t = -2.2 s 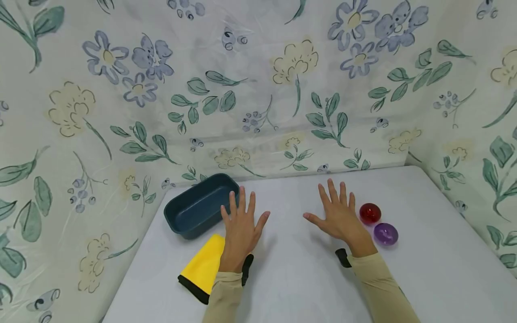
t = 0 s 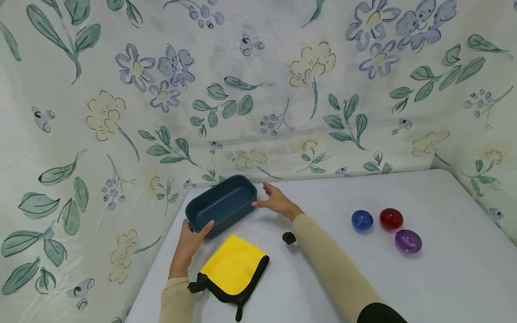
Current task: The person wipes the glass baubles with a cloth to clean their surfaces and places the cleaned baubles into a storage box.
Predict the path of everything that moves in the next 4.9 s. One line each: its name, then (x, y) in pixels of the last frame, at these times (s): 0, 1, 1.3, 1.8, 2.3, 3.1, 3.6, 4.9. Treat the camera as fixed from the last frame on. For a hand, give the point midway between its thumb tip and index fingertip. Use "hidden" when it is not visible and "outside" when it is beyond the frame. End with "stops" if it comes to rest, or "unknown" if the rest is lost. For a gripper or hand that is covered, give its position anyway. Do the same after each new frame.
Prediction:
dark teal storage box: (221, 206) (227, 205) (229, 205) (240, 203) (254, 202) (270, 201) (283, 201) (300, 201)
left hand: (188, 218) (195, 221) (197, 221) (209, 217) (222, 214) (236, 212) (247, 210) (261, 208)
right hand: (245, 192) (242, 197) (243, 197) (255, 197) (269, 197) (285, 199) (297, 201) (313, 204)

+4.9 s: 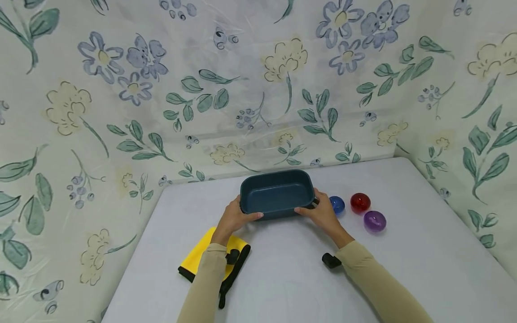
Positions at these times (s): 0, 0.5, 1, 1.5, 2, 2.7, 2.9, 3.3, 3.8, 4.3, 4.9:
left hand: (240, 203) (240, 202) (239, 203) (239, 202) (239, 202) (238, 203) (237, 203) (237, 203) (229, 204) (192, 220) (194, 241)
right hand: (290, 196) (291, 196) (292, 196) (301, 187) (321, 195) (321, 205) stops

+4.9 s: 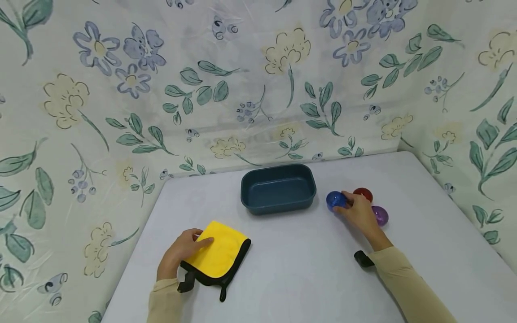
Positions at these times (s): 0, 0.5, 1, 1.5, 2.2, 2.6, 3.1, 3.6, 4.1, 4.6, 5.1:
yellow cloth with black trim: (217, 252) (216, 253) (217, 252) (230, 238) (245, 227) (256, 217) (264, 212) (266, 211) (268, 214) (265, 214) (264, 212)
blue glass bauble: (336, 201) (336, 202) (334, 205) (332, 207) (323, 200) (307, 197) (287, 197) (278, 202) (274, 203) (270, 208) (273, 209)
left hand: (195, 235) (195, 239) (198, 237) (209, 224) (221, 213) (230, 203) (241, 197) stops
right hand: (324, 199) (323, 199) (322, 202) (321, 204) (314, 196) (299, 193) (279, 195) (270, 200) (267, 201) (263, 205) (265, 208)

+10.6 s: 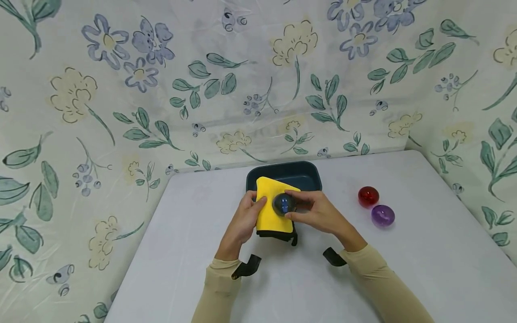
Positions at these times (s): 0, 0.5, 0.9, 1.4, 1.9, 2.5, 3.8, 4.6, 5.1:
left hand: (252, 195) (255, 193) (258, 196) (259, 196) (259, 197) (261, 198) (257, 194) (264, 197) (264, 197)

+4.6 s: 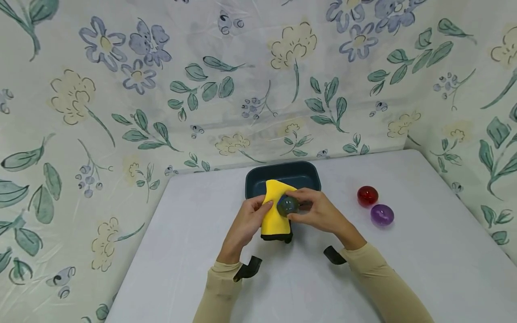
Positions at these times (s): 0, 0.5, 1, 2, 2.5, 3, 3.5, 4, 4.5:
right hand: (273, 204) (276, 199) (273, 199) (274, 204) (274, 205) (274, 205) (273, 204) (272, 200) (278, 195)

